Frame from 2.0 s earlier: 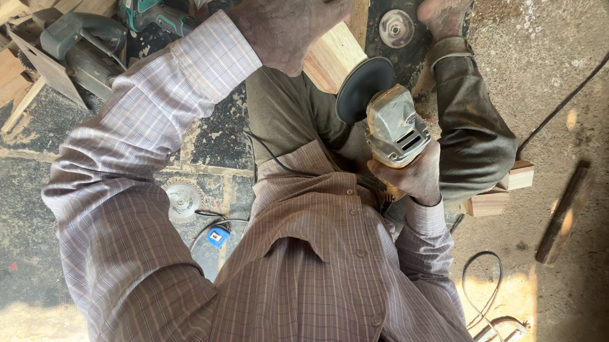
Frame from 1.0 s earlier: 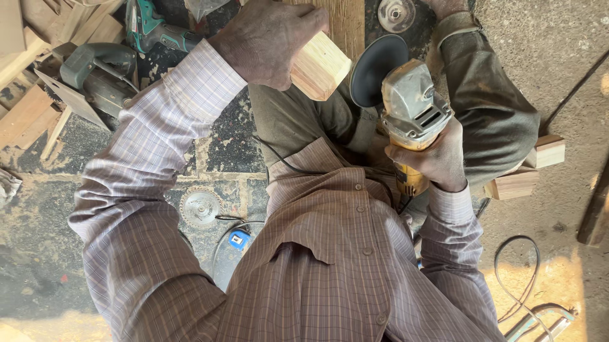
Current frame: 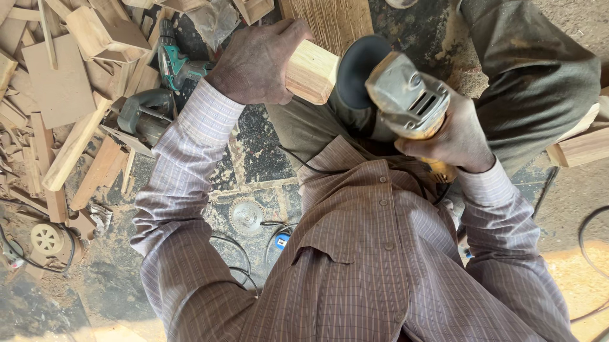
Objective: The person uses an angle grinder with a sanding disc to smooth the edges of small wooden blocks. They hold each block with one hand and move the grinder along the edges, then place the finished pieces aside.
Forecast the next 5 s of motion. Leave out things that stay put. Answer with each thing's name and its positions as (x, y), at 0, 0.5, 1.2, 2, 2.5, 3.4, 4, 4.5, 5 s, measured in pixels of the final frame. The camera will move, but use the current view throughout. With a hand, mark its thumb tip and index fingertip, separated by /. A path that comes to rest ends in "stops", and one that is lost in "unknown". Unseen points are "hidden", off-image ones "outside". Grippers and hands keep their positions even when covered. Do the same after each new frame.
small wooden block: (306, 71) (295, 87) (299, 87) (356, 37) (361, 33) (360, 38) (358, 38) stops
yellow angle grinder with sanding disc: (413, 106) (434, 108) (432, 96) (429, 39) (427, 45) (421, 50) (415, 50) (418, 50) (421, 51)
left hand: (285, 85)/(304, 36) (292, 116)/(285, 66) (305, 108)/(288, 72) (352, 61)/(349, 12) (352, 57)/(350, 9) (352, 62)/(349, 15) (350, 62)/(348, 14) stops
right hand: (398, 147)/(408, 84) (413, 145)/(421, 102) (415, 129)/(421, 89) (415, 64)/(421, 40) (415, 67)/(415, 50) (402, 74)/(409, 52) stops

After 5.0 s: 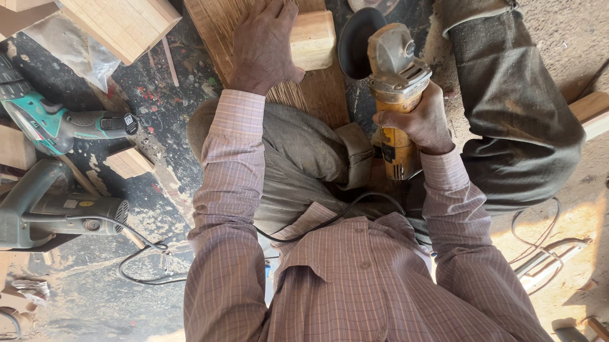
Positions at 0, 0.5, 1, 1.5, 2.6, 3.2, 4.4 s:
yellow angle grinder with sanding disc: (398, 87) (398, 89) (400, 90) (397, 86) (383, 88) (376, 89) (370, 92)
left hand: (298, 71)/(291, 4) (297, 72)/(290, 12) (299, 69)/(288, 8) (284, 32)/outside (286, 26)/(297, 2) (284, 26)/(297, 3) (279, 25)/(295, 2)
right hand: (375, 119)/(382, 86) (376, 120)/(383, 85) (379, 120)/(387, 86) (378, 118)/(382, 87) (370, 123)/(373, 89) (364, 124)/(370, 85) (356, 127)/(366, 85)

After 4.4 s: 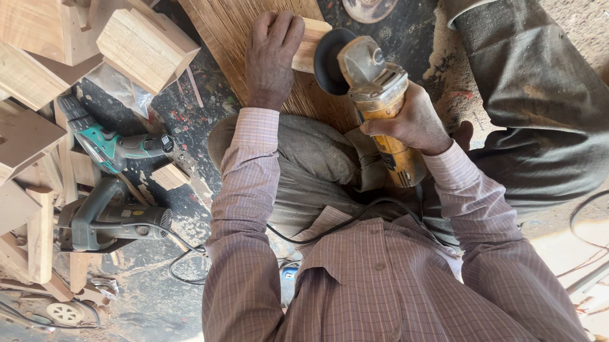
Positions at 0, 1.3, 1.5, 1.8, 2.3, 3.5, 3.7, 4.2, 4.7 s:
small wooden block: (306, 45) (309, 43) (298, 34) (294, 33) (310, 41) (322, 26) (321, 33) (315, 36) (312, 30)
yellow angle grinder with sanding disc: (377, 93) (392, 97) (402, 93) (404, 95) (414, 92) (381, 83) (389, 57) (380, 57) (377, 60)
left hand: (287, 41)/(298, 17) (288, 44)/(298, 17) (287, 52)/(287, 15) (308, 64)/(282, 14) (321, 63)/(298, 23) (335, 49)/(307, 19) (334, 59)/(308, 19) (333, 56)/(309, 19) (338, 49)/(310, 18)
right hand: (366, 129)/(374, 87) (377, 127)/(383, 93) (385, 123)/(390, 93) (389, 127)/(390, 93) (392, 131)/(400, 89) (381, 118)/(383, 60) (384, 101)/(390, 40) (382, 98)/(383, 42) (380, 100)/(377, 51)

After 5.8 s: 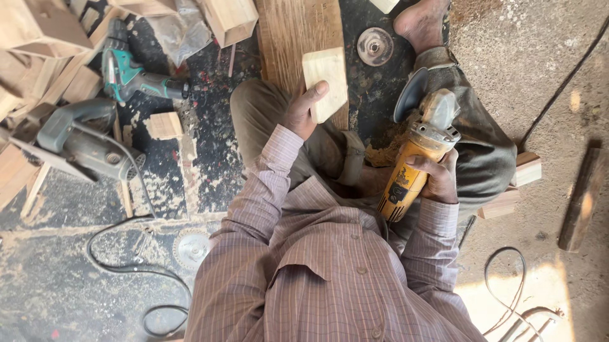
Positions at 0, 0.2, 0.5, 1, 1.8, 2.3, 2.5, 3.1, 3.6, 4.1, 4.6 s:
small wooden block: (325, 81) (327, 89) (311, 100) (299, 112) (291, 111) (294, 120) (298, 120) (305, 143) (312, 153) (296, 132) (296, 132)
yellow angle grinder with sanding disc: (426, 141) (427, 150) (429, 161) (421, 168) (419, 171) (406, 172) (405, 171) (404, 174) (408, 178) (403, 180) (384, 177)
left hand: (322, 85)/(328, 61) (305, 86)/(322, 61) (308, 106)/(302, 73) (281, 109)/(287, 90) (266, 116)/(287, 98) (269, 132)/(285, 102) (276, 124)/(289, 104) (257, 130)/(302, 122) (270, 145)/(309, 137) (288, 142)/(286, 126) (303, 154)/(280, 125)
right hand: (411, 163)/(415, 136) (412, 173)/(416, 143) (412, 182)/(421, 147) (406, 188)/(411, 158) (398, 189)/(406, 162) (385, 197)/(390, 170) (382, 197)/(390, 170) (382, 201)/(390, 172) (386, 203)/(394, 175) (384, 208)/(388, 178) (367, 207)/(373, 172)

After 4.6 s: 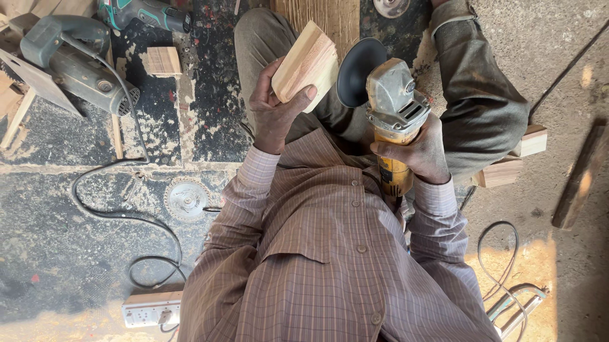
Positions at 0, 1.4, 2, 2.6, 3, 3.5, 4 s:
small wooden block: (305, 66) (306, 75) (307, 61) (301, 69) (304, 80) (294, 93) (290, 92)
yellow angle grinder with sanding disc: (395, 119) (391, 120) (401, 127) (389, 122) (395, 113) (398, 134) (385, 145)
left hand: (311, 91)/(289, 59) (305, 104)/(294, 60) (278, 79)/(293, 42) (273, 81)/(287, 47) (273, 83)/(299, 58) (253, 65)/(292, 65) (256, 53)/(295, 66)
right hand: (374, 151)/(383, 115) (384, 157)/(382, 109) (389, 165)/(388, 128) (380, 160)/(376, 120) (387, 155)/(384, 115) (388, 172)/(386, 128) (384, 185)/(375, 143)

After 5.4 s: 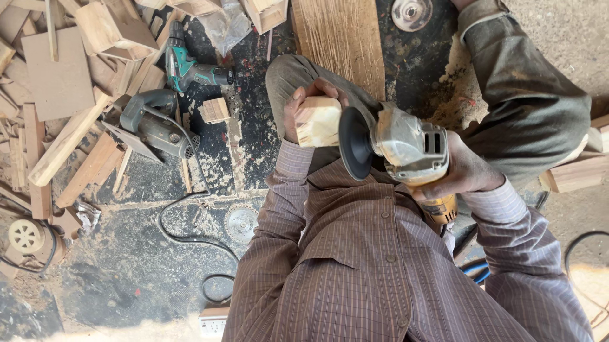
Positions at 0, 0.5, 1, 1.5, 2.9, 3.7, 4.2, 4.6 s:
small wooden block: (317, 122) (326, 96) (332, 86) (343, 94) (340, 107) (342, 92) (354, 46) (348, 53)
yellow angle grinder with sanding disc: (415, 157) (449, 148) (461, 138) (448, 140) (438, 148) (445, 146) (461, 122) (456, 98)
left hand: (296, 88)/(328, 96) (307, 93)/(315, 70) (347, 109)/(322, 73) (349, 116)/(328, 72) (352, 138)/(334, 82) (329, 127)/(337, 75) (345, 39)/(339, 31) (346, 41)/(339, 41)
right hand: (424, 199)/(403, 165) (441, 185)/(432, 140) (448, 171)/(442, 137) (430, 173)/(435, 132) (432, 185)/(425, 139) (434, 180)/(434, 143) (449, 150)/(444, 122) (446, 121)/(451, 90)

